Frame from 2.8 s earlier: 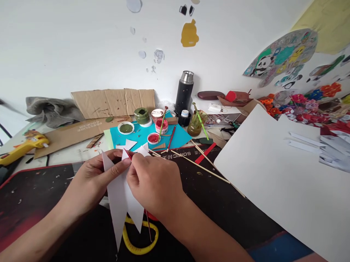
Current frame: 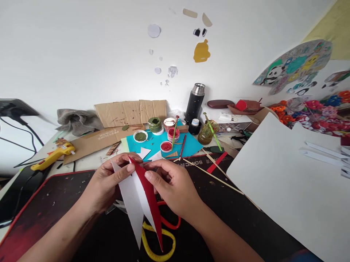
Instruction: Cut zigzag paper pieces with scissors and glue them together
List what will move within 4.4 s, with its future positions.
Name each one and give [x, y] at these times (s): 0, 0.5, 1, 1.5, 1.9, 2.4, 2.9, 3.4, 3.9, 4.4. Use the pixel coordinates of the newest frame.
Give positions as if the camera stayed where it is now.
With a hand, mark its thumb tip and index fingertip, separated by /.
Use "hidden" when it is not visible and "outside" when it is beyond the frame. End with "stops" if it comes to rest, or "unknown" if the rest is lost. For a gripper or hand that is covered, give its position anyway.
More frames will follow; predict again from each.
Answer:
red and white zigzag paper piece: [139, 196] [145, 197] [149, 201] [149, 204] [149, 206] [149, 204] [149, 202] [143, 196] [148, 190] [137, 180]
left hand: [139, 162]/[137, 161] [148, 165]/[145, 167] [152, 170]/[151, 166] [154, 171]/[150, 172] [153, 173]/[151, 169] [153, 170]/[150, 172] [153, 170]/[151, 174] [142, 161]/[144, 159] [148, 198]/[151, 173] [129, 183]/[134, 177]
right hand: [145, 174]/[143, 170] [145, 174]/[147, 171] [154, 170]/[153, 176] [155, 171]/[156, 177] [155, 171]/[155, 176] [155, 171]/[156, 176] [155, 171]/[156, 177] [151, 171]/[153, 173] [157, 163]/[162, 173] [144, 177]/[147, 173]

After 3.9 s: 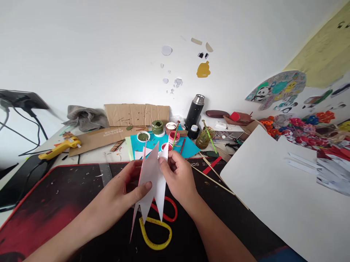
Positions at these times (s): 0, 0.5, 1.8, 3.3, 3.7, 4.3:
red and white zigzag paper piece: [152, 180] [142, 172] [51, 146] hidden outside [62, 206]
yellow hot glue gun: [65, 146] [65, 146] hidden [64, 147] [88, 150] [100, 159]
left hand: [153, 186]/[155, 167] [135, 173]/[139, 169] [62, 145]/[57, 139] unknown
right hand: [161, 158]/[164, 168] [149, 169]/[150, 167] [147, 169]/[144, 170] [71, 148]/[80, 146] [96, 155]/[102, 149] [100, 165]/[115, 157]

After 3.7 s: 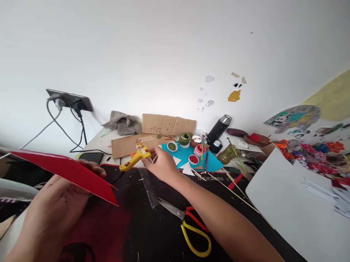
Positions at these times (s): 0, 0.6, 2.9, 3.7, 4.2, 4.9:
red and white zigzag paper piece: [71, 173] [139, 203] [166, 152] [182, 186] [188, 189] [190, 191]
yellow hot glue gun: [139, 155] [165, 169] [244, 174] [223, 168] [232, 171] [239, 173]
left hand: [90, 167]/[87, 165] [146, 196]/[142, 184] [171, 167]/[172, 152] [196, 179]/[189, 167] [199, 169]/[193, 172] [203, 181]/[196, 169]
right hand: [143, 159]/[146, 154] [161, 171]/[166, 164] [223, 171]/[202, 167] [203, 166]/[195, 170] [210, 169]/[201, 171] [218, 167]/[207, 171]

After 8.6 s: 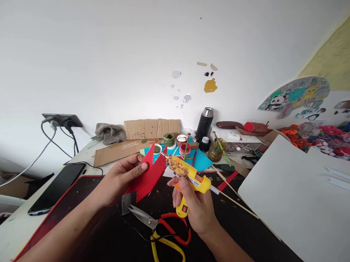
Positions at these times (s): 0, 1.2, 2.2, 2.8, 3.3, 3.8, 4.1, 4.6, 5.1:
red and white zigzag paper piece: [149, 173] [152, 164] [141, 165] [154, 175] [143, 202] [136, 201] [132, 193] [131, 195] [124, 195]
yellow hot glue gun: [188, 175] [193, 171] [197, 164] [198, 163] [186, 169] [188, 167] [187, 166] [182, 174] [177, 178]
left hand: [149, 163]/[148, 167] [148, 172]/[149, 174] [145, 186]/[162, 181] [158, 210]/[164, 189] [149, 190]/[155, 173] [149, 171]/[148, 174] [142, 162]/[148, 169] [142, 162]/[149, 167] [140, 162]/[148, 161]
right hand: [180, 176]/[167, 187] [183, 170]/[173, 181] [184, 166]/[179, 172] [183, 164]/[184, 169] [171, 175]/[173, 182] [179, 166]/[172, 179] [184, 166]/[171, 180] [179, 175]/[168, 194] [171, 183]/[174, 211]

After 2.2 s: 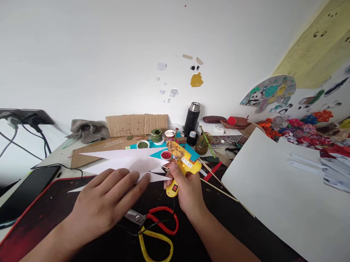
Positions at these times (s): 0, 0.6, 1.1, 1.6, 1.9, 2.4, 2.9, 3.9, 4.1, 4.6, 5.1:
red and white zigzag paper piece: [125, 163] [139, 172] [128, 200] [119, 200] [116, 192] [114, 195] [106, 196] [108, 181] [111, 185] [118, 186] [130, 181]
yellow hot glue gun: [183, 158] [184, 157] [172, 164] [174, 161] [173, 161] [167, 168] [163, 173] [176, 164] [169, 171] [160, 179] [162, 179]
left hand: [130, 184]/[148, 177] [142, 206]/[149, 185] [134, 187]/[140, 170] [134, 168]/[133, 171] [125, 160]/[133, 167] [125, 160]/[134, 164] [123, 160]/[133, 158] [115, 154]/[116, 159] [120, 157]/[119, 163] [122, 161]/[122, 163] [133, 160]/[130, 157]
right hand: [170, 161]/[166, 167] [169, 159]/[171, 164] [157, 171]/[159, 178] [165, 161]/[158, 174] [169, 161]/[158, 176] [164, 170]/[154, 190] [157, 178]/[160, 205] [170, 164]/[165, 187] [161, 176]/[155, 191] [148, 187]/[147, 192] [149, 185]/[150, 193]

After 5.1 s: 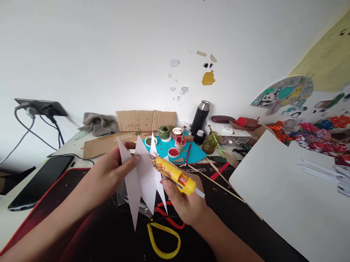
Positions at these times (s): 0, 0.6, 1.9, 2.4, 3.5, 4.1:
red and white zigzag paper piece: [143, 175] [137, 153] [135, 142] [147, 151] [138, 175] [130, 160]
yellow hot glue gun: [174, 175] [170, 180] [184, 173] [191, 165] [177, 169] [176, 166]
left hand: [148, 154]/[142, 151] [137, 143]/[131, 142] [132, 147]/[133, 143] [147, 158]/[151, 151] [118, 158]/[124, 146] [129, 160]/[126, 158]
right hand: [162, 179]/[161, 187] [158, 185]/[155, 191] [171, 183]/[165, 182] [180, 174]/[169, 166] [167, 176]/[161, 177] [168, 172]/[164, 182]

